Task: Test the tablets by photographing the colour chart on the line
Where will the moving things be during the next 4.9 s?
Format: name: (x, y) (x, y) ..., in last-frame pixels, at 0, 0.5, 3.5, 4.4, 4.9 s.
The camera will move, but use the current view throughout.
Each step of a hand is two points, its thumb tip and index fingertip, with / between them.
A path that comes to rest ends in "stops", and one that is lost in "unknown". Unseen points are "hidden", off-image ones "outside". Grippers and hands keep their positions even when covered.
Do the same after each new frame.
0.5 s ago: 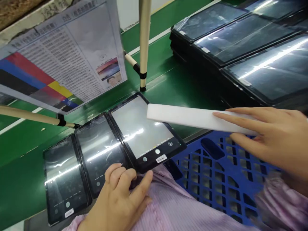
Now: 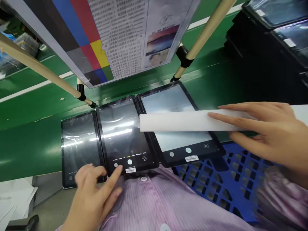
white foam strip: (219, 121) (222, 120) (262, 169) stops
black tablet with white label: (81, 149) (81, 149) (76, 154) (55, 159) (105, 132)
right hand: (231, 127)/(213, 115) (229, 125)/(212, 117) (193, 153)/(189, 133) outside/(135, 148) (174, 164)/(140, 133)

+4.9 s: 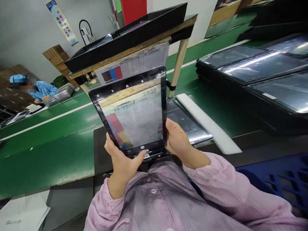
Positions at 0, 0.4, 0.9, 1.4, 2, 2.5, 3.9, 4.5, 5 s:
black tablet with white label: (132, 116) (130, 114) (130, 120) (121, 134) (106, 148) (103, 150) stops
black tablet with white label: (139, 135) (139, 135) (139, 135) (139, 135) (139, 135) (137, 133) (130, 118) (132, 115) (134, 133)
left hand: (142, 148)/(107, 133) (144, 148)/(109, 134) (113, 147)/(108, 135) (103, 151)/(99, 141) (90, 154)/(90, 148) (121, 174)/(129, 176) (139, 146)/(110, 136) (143, 145)/(111, 137) (106, 148)/(104, 139)
right hand: (165, 118)/(150, 118) (165, 119)/(150, 119) (165, 121)/(147, 119) (134, 119)/(132, 90) (141, 104)/(142, 107) (131, 99)/(138, 106) (160, 101)/(143, 105) (161, 99)/(144, 101) (168, 109)/(152, 92)

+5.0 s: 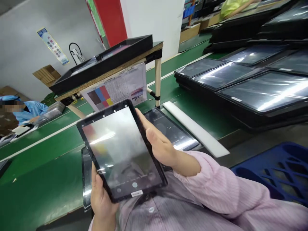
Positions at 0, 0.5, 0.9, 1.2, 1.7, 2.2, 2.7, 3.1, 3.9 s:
black tablet with white label: (121, 151) (126, 155) (130, 152) (132, 151) (129, 146) stops
black tablet with white label: (172, 130) (172, 130) (164, 133) (168, 134) (171, 135) (172, 135) (180, 133) (152, 116) (123, 129)
left hand: (95, 171)/(93, 159) (102, 169)/(99, 160) (112, 158)/(109, 151) (119, 160)/(109, 149) (164, 160)/(171, 149) (162, 152)/(163, 137) (168, 149)/(149, 131) (151, 154)/(122, 137) (130, 163)/(103, 152)
right hand: (146, 127)/(132, 110) (139, 131)/(135, 110) (151, 107)/(152, 110) (158, 102)/(155, 109) (190, 121)/(180, 124) (194, 125)/(180, 123) (196, 128)/(199, 111) (180, 150)/(189, 108) (150, 125)/(138, 123)

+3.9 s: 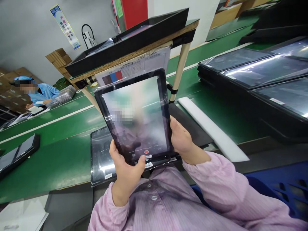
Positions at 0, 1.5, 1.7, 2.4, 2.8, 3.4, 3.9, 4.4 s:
black tablet with white label: (136, 119) (137, 125) (149, 129) (183, 127) (176, 126) stops
left hand: (141, 153)/(115, 138) (114, 148)/(111, 138) (120, 149)/(118, 137) (165, 128)/(159, 123) (156, 150)/(158, 137) (134, 147)/(133, 138) (100, 157)/(99, 150) (107, 158)/(109, 150)
right hand: (171, 116)/(154, 114) (179, 121)/(162, 100) (189, 112)/(173, 83) (197, 93)/(181, 97) (184, 106)/(175, 101) (185, 127)/(172, 122) (169, 137)/(161, 133) (155, 138)/(150, 136)

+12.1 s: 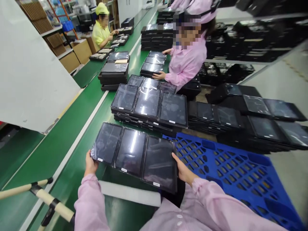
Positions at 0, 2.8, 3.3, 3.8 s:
black tray of three tablets: (131, 151) (180, 65) (157, 85) (156, 80)
left hand: (90, 148)/(95, 148) (135, 60)/(142, 63) (125, 74)/(126, 78) (134, 124)/(130, 125)
right hand: (169, 154)/(163, 157) (219, 74)/(214, 74) unknown

